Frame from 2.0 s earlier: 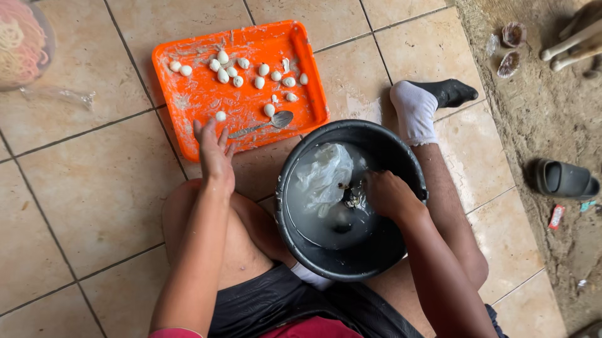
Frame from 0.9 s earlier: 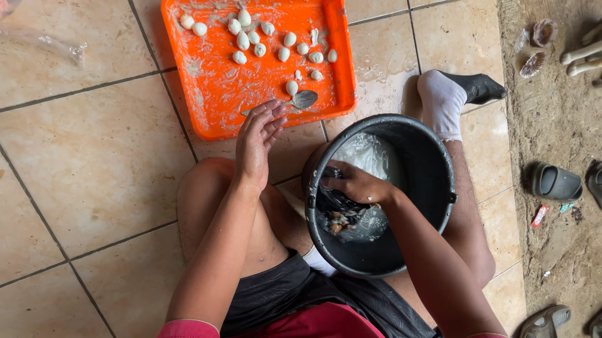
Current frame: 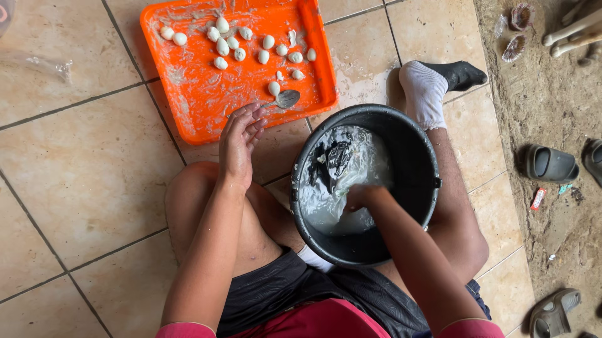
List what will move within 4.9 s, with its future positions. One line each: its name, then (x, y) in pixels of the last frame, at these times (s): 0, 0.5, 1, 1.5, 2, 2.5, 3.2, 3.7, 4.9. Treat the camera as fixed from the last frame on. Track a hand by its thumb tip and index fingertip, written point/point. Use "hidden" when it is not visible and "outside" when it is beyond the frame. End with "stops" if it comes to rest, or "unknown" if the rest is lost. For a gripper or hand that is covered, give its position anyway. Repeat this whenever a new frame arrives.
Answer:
quail egg: hidden (319, 215) (327, 234) (331, 245) (371, 199) (361, 205) (361, 213) (355, 213) (350, 212)
thin white plastic bag: (337, 183) (340, 161) stops
left hand: (247, 114)/(255, 105) (250, 114)/(258, 105) (243, 117)/(250, 108) (248, 116)/(252, 108) (372, 205)/(370, 187) (364, 213)/(358, 198) (360, 217)/(363, 204) (356, 220)/(359, 205) (348, 209)/(359, 193)
right hand: (344, 212)/(353, 208) (319, 222)/(315, 206) (327, 241)/(328, 226) (334, 245)/(323, 235) (364, 209)/(379, 201) (373, 214)/(380, 211) (374, 212)/(378, 212) (368, 212)/(373, 213) (362, 207)/(358, 207)

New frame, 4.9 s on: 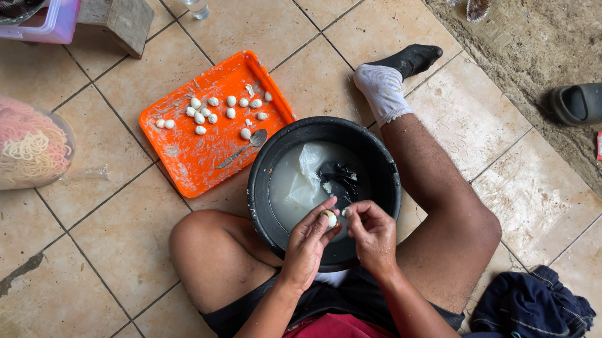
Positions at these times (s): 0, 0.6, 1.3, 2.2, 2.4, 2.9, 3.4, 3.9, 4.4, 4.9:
left hand: (324, 216)/(335, 199) (328, 220)/(332, 204) (329, 227)/(328, 202) (321, 226)/(337, 215) (325, 226)/(339, 214) (321, 222)/(332, 213) (315, 220)/(319, 207) (326, 222)/(333, 215) (313, 220)/(326, 206) (320, 221)/(326, 213)
right hand: (348, 211)/(345, 213) (342, 220)/(342, 218) (336, 225)/(339, 212) (347, 222)/(351, 216) (334, 231)/(338, 222) (334, 228)/(335, 228) (338, 223)/(343, 214) (340, 223)/(343, 222) (355, 211)/(354, 210) (331, 222)/(333, 214)

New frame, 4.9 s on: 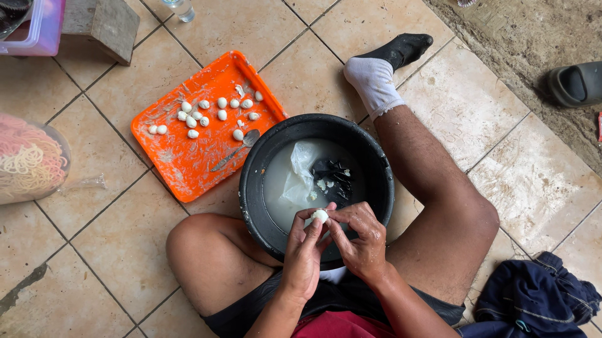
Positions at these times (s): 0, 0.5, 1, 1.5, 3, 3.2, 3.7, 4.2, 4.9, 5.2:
quail egg: (319, 217) (322, 210) (312, 213) (271, 213) (208, 130) stops
left hand: (316, 220)/(322, 211) (310, 209)/(328, 197) (313, 214)/(323, 194) (264, 213)/(277, 194) (276, 168)/(257, 146) (277, 167)/(256, 146) (272, 162)/(253, 146) (264, 162)/(234, 142) (331, 196)/(338, 195) (335, 202)/(337, 187)
right hand: (326, 220)/(328, 212) (336, 212)/(331, 211) (344, 209)/(341, 208) (342, 213)/(340, 199) (342, 206)/(342, 209) (349, 218)/(346, 222) (341, 248)/(328, 244) (341, 247)/(328, 243) (334, 206)/(333, 186) (339, 204)/(336, 188)

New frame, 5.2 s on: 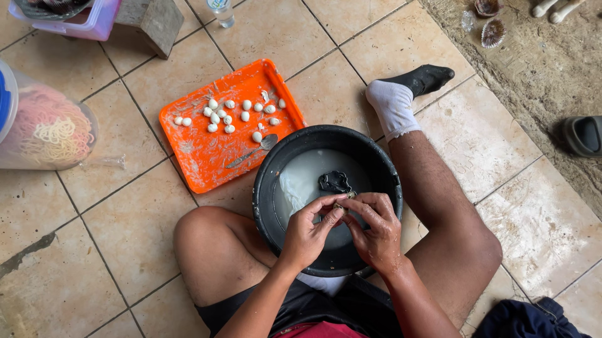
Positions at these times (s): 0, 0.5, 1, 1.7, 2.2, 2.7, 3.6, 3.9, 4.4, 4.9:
quail egg: (338, 207) (335, 210) (328, 212) (332, 220) (333, 218) (323, 210) (316, 209) (322, 214) (330, 218) (330, 215)
left hand: (342, 212)/(346, 198) (341, 217)/(340, 202) (331, 216)/(335, 205) (334, 224)/(339, 213) (329, 217)/(341, 208) (319, 216)/(320, 202) (306, 210)/(312, 202) (316, 217)/(314, 209) (326, 226)/(320, 211) (327, 217)/(335, 208)
right hand: (345, 215)/(345, 198) (343, 215)/(347, 210) (338, 217)/(338, 210) (340, 220)/(342, 215) (347, 211)/(343, 213) (335, 221)/(341, 212) (346, 215)/(348, 214) (327, 223)/(334, 216) (341, 217)/(341, 217) (343, 217)/(343, 218)

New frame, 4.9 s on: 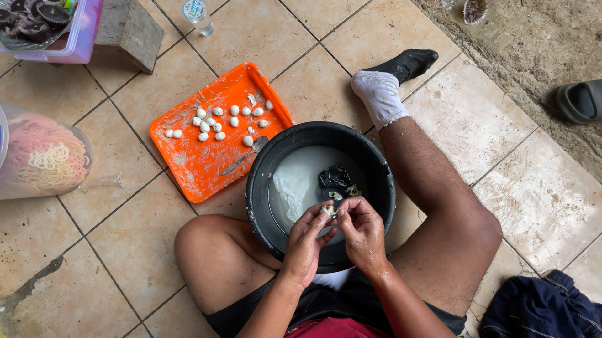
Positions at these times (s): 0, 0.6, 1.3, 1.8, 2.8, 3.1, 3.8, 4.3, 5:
quail egg: (327, 211) (322, 211) (326, 215) (322, 213) (317, 213) (317, 211) (317, 216) (321, 222) (303, 230)
left hand: (323, 214)/(332, 203) (321, 216)/(320, 204) (316, 212)/(322, 205) (315, 215)/(319, 209) (310, 214)/(318, 204) (316, 216)/(317, 207) (318, 222)/(323, 210) (313, 221)/(330, 207) (301, 221)/(319, 216)
right hand: (340, 212)/(340, 213) (332, 213)/(334, 208) (340, 208)/(338, 207) (331, 213)/(332, 207) (359, 198)/(363, 194) (325, 221)/(329, 211) (328, 222)/(327, 213) (332, 217)/(330, 217) (345, 207)/(343, 204)

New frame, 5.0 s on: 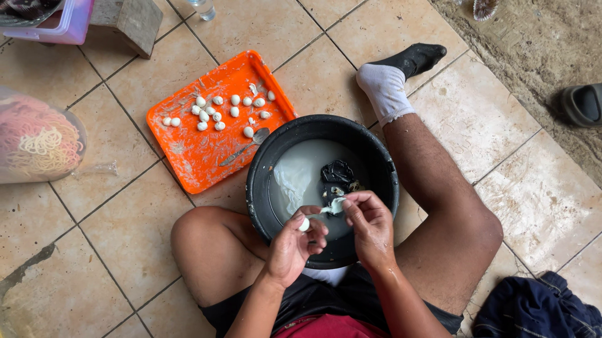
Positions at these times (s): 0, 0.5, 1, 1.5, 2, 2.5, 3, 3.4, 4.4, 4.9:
quail egg: (303, 224) (209, 174) (198, 138) stops
thin white plastic bag: (295, 179) (295, 179) (295, 179) (295, 179) (297, 202) (252, 204) (302, 222) (298, 225) (274, 186) hidden
left hand: (301, 215)/(320, 211) (198, 160)/(208, 157) (273, 180)/(255, 157) (272, 181)/(264, 160) (272, 180)/(265, 161) (267, 179)/(257, 163) (262, 179)/(253, 164) (262, 180)/(253, 166) (373, 215)/(383, 203) (428, 284)/(465, 284)
right hand: (346, 203)/(344, 199) (332, 223)/(330, 207) (361, 157)/(362, 156) (349, 181)/(346, 181) (326, 207)/(315, 189) (318, 218)/(324, 204) (327, 232)/(325, 218) (338, 239)/(330, 225) (325, 248)/(316, 235) (331, 254)/(314, 241)

